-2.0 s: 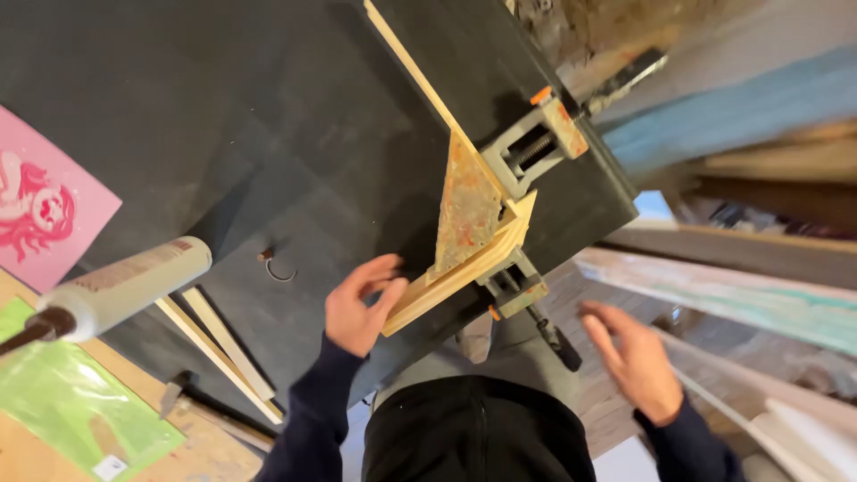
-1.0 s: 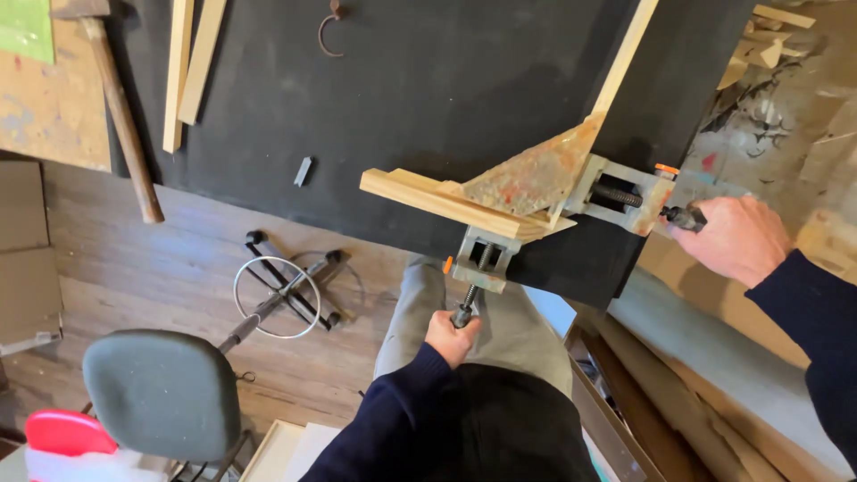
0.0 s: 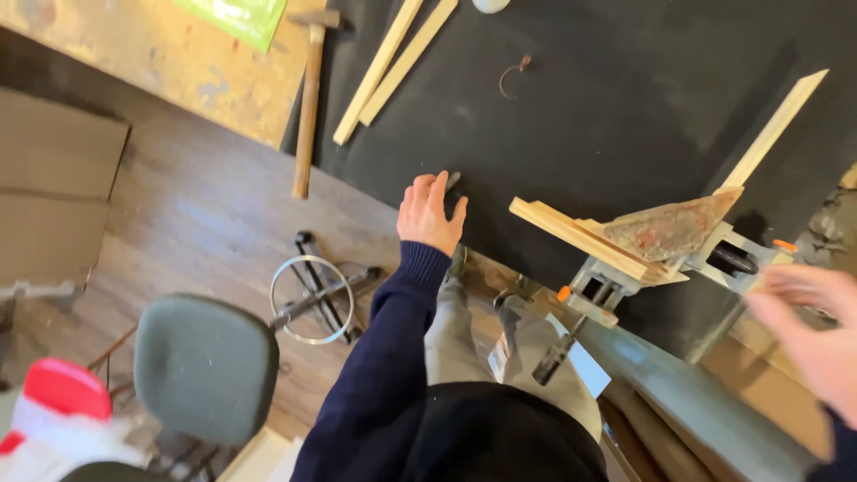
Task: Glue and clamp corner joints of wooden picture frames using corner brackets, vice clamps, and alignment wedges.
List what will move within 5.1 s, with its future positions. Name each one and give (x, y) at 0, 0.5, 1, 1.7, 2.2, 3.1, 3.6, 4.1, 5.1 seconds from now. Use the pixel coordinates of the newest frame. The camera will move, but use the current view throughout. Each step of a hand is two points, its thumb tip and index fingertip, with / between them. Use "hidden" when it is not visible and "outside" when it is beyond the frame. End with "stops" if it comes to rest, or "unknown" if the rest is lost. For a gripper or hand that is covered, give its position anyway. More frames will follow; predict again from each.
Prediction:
small gray strip of V-nails: (453, 181) (469, 255) (451, 287) (443, 298) (452, 302) (415, 168) stops
single small metal V-nail: hidden hidden hidden hidden hidden (433, 268) (424, 279) (415, 290) (412, 310)
left hand: (462, 198)/(446, 176) (434, 255)/(445, 243) (407, 288)/(423, 283) (410, 296)/(423, 295) (419, 281)/(432, 282) (406, 271)/(395, 255) (404, 301)/(386, 276) (358, 299)/(336, 289) (351, 302)/(338, 298)
right hand: (755, 299)/(768, 283) (448, 257)/(445, 226) (418, 292)/(411, 269) (419, 304)/(421, 284) (440, 306)/(451, 298) (468, 271)/(465, 289) (441, 289)/(436, 299) (425, 294)/(428, 314) (414, 314)/(414, 312)

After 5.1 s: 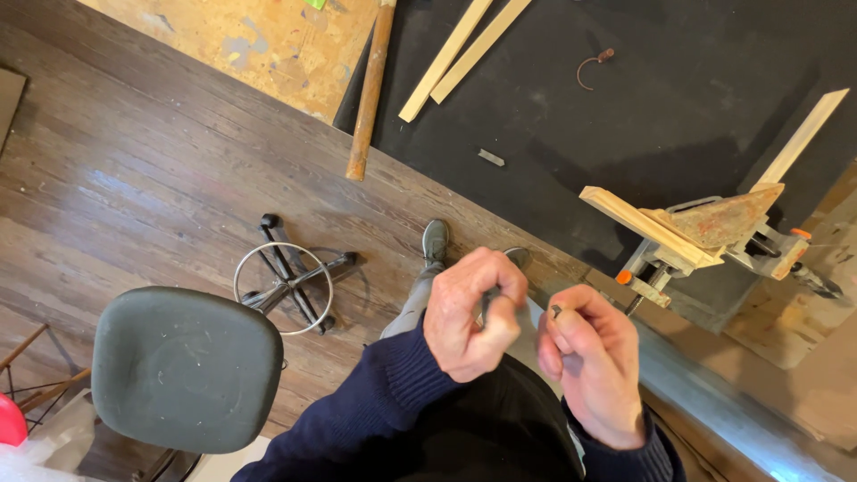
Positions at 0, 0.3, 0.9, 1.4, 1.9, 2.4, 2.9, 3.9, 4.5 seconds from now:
wooden-handled hammer: (372, 78) (372, 78) (372, 78) (372, 78) (372, 78) (379, 60) (698, 238) (741, 222) (692, 241)
single small metal V-nail: (556, 311) (545, 308) (530, 307) (441, 305) hidden hidden hidden (718, 272) (710, 270)
left hand: (513, 305)/(508, 301) (526, 306)/(519, 294) (504, 323)/(496, 304) (424, 311)/(428, 299) (369, 282)/(371, 278) (350, 291)/(351, 288) (591, 278)/(595, 270) (706, 275)/(718, 267) (706, 276)/(714, 269)
right hand: (561, 314)/(556, 312) (559, 307)/(549, 315) (540, 312)/(532, 312) (454, 312)/(455, 300) (385, 190)/(377, 190) (393, 91)/(352, 107) (661, 308)/(662, 301) (723, 275)/(745, 285) (713, 273)/(728, 274)

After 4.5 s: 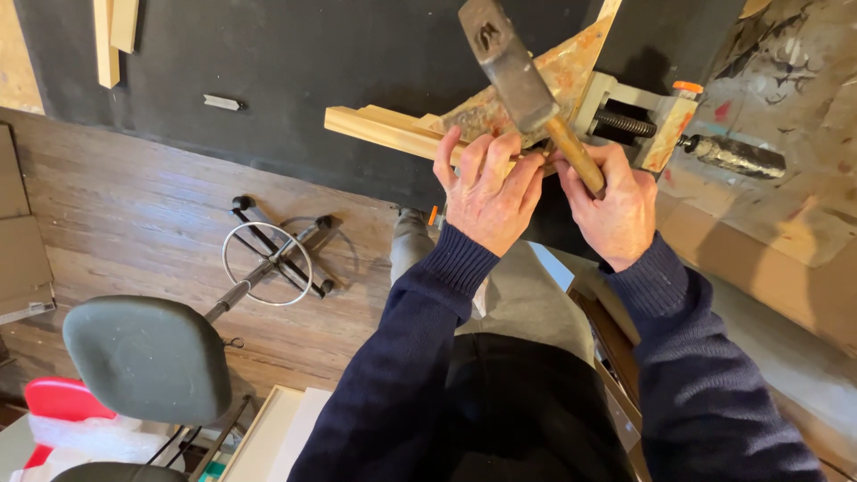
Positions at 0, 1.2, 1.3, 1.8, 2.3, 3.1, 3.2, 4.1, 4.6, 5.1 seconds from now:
wooden-handled hammer: (549, 120) (608, 247) (604, 248) (591, 245) (587, 244) (587, 242) (589, 243) (583, 245) (595, 244) (598, 248)
left hand: (536, 170)/(534, 158) (534, 170)/(528, 168) (532, 171)/(526, 167) (529, 169)/(520, 163) (529, 172)/(518, 163) (531, 175)/(521, 163) (531, 175)/(521, 164) (531, 178)/(524, 160) (529, 176)/(523, 162) (521, 174)/(518, 167)
right hand: (564, 160)/(582, 156) (612, 316)/(636, 275) (608, 318)/(632, 277) (597, 315)/(620, 270) (594, 315)/(616, 269) (592, 316)/(615, 272) (593, 316)/(616, 272) (590, 316)/(613, 273) (595, 317)/(615, 274) (598, 323)/(622, 279)

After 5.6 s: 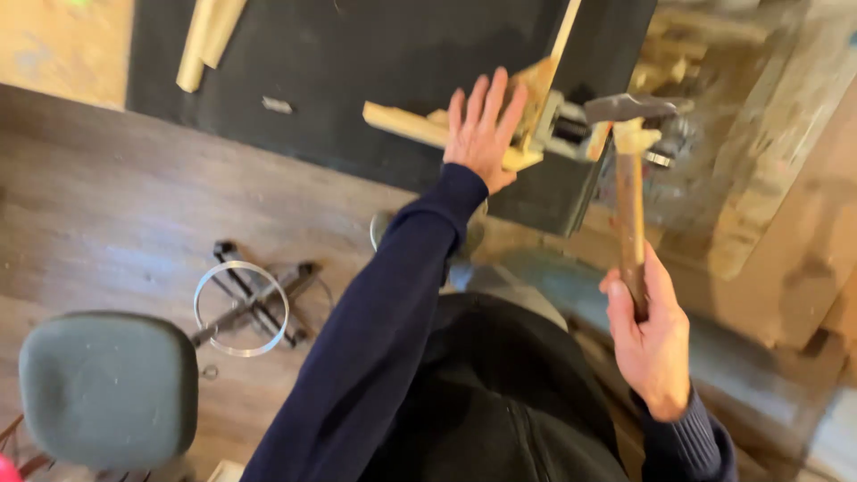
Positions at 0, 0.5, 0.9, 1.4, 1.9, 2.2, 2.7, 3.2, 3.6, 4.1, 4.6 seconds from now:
wooden-handled hammer: (629, 201) (601, 206) (587, 181) (567, 194) (597, 181) (598, 179) (562, 191) (589, 184) (633, 142) outside outside
left hand: (513, 176)/(521, 89) (515, 160)/(528, 68) (518, 153)/(529, 62) (512, 148)/(528, 65) (514, 143)/(527, 62) (512, 147)/(526, 63) (510, 146)/(527, 63) (511, 150)/(527, 63) (514, 146)/(526, 54) (484, 244)/(455, 217) (480, 230)/(464, 238)
right hand: (615, 289)/(636, 244) (596, 275)/(600, 261) (578, 247)/(583, 241) (578, 249)/(586, 247) (582, 246)/(587, 239) (586, 246)/(590, 240) (578, 247)/(587, 243) (582, 243)/(590, 237) (627, 209)/(623, 200) outside (635, 93)/(640, 64)

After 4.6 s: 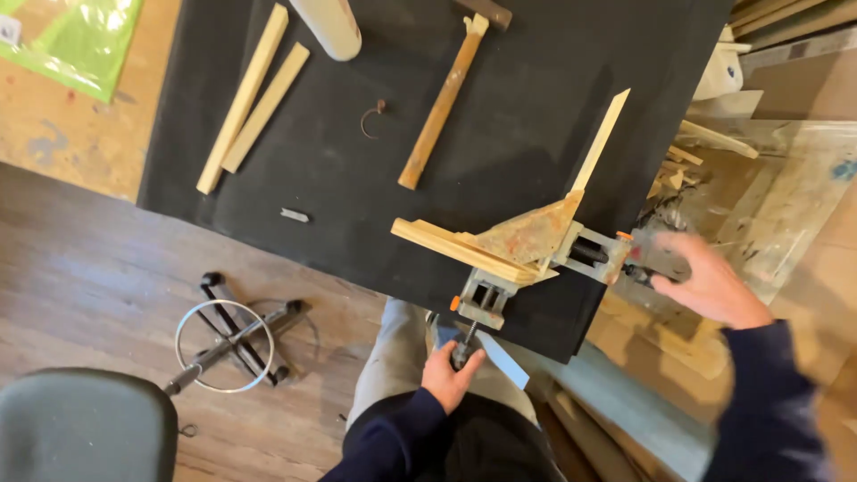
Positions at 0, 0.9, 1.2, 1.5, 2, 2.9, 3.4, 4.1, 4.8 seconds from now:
L-shaped wooden frame corner: (595, 153) (595, 153) (595, 153) (595, 153) (595, 153) (595, 153) (595, 153) (603, 192) (512, 330)
paint-stained triangular wooden wedge: (533, 234) (533, 234) (533, 234) (533, 234) (533, 234) (533, 234) (571, 245) (510, 193) (510, 193)
black clamp screw handle: (462, 353) (474, 384) (471, 387) (463, 396) (464, 393) (473, 391) stops
black clamp screw handle: (645, 277) (680, 312) (667, 297) (673, 299) (673, 300) (683, 310) hidden hidden hidden
left hand: (483, 356)/(465, 357) (493, 395)/(481, 386) (474, 392)/(470, 390) (453, 381)/(472, 413) (478, 398)/(463, 386) (524, 296)/(491, 249) (552, 281)/(546, 220) (548, 294)/(553, 250) outside
right hand: (647, 268)/(653, 237) (678, 290)/(669, 293) (684, 290)/(670, 310) (668, 310)/(676, 298) (688, 282)/(664, 302) (681, 309)/(705, 305) (642, 231)/(657, 219) (605, 202)/(618, 195) (595, 303)/(573, 304)

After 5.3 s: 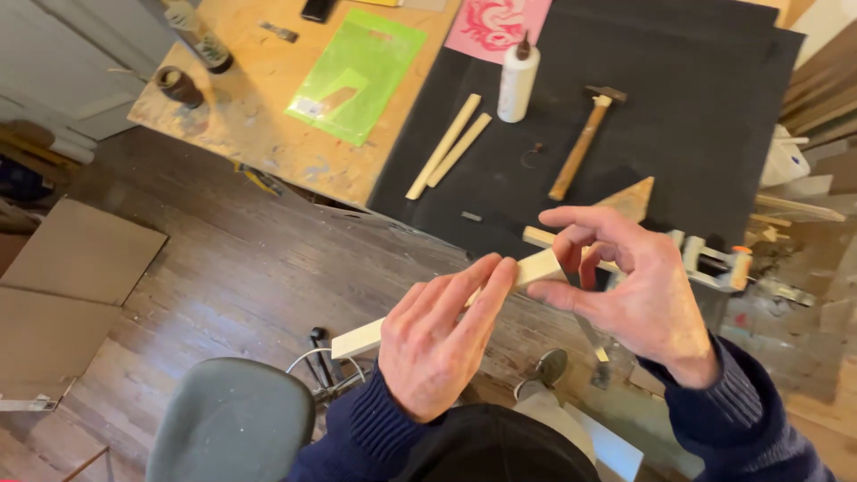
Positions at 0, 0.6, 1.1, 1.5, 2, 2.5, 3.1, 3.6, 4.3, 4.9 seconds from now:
L-shaped wooden frame corner: (516, 274) (355, 320) (366, 298) (345, 281) (351, 208) (374, 183) (402, 178) (386, 168) stops
left hand: (492, 305)/(508, 257) (356, 324)/(342, 284) (368, 301)/(357, 258) (362, 268)/(345, 232) (315, 275)/(299, 266) (355, 240)/(343, 235) (373, 244)/(363, 234) (330, 267)/(327, 260) (312, 260)/(309, 247) (199, 184)/(197, 185)
right hand: (536, 292)/(544, 221) (421, 309)/(412, 231) (439, 326)/(411, 248) (550, 285)/(479, 220) (629, 238)/(553, 235) (433, 274)/(425, 268) (403, 263)/(416, 241) (388, 249)/(395, 258) (377, 272)/(376, 268) (352, 255)/(353, 255)

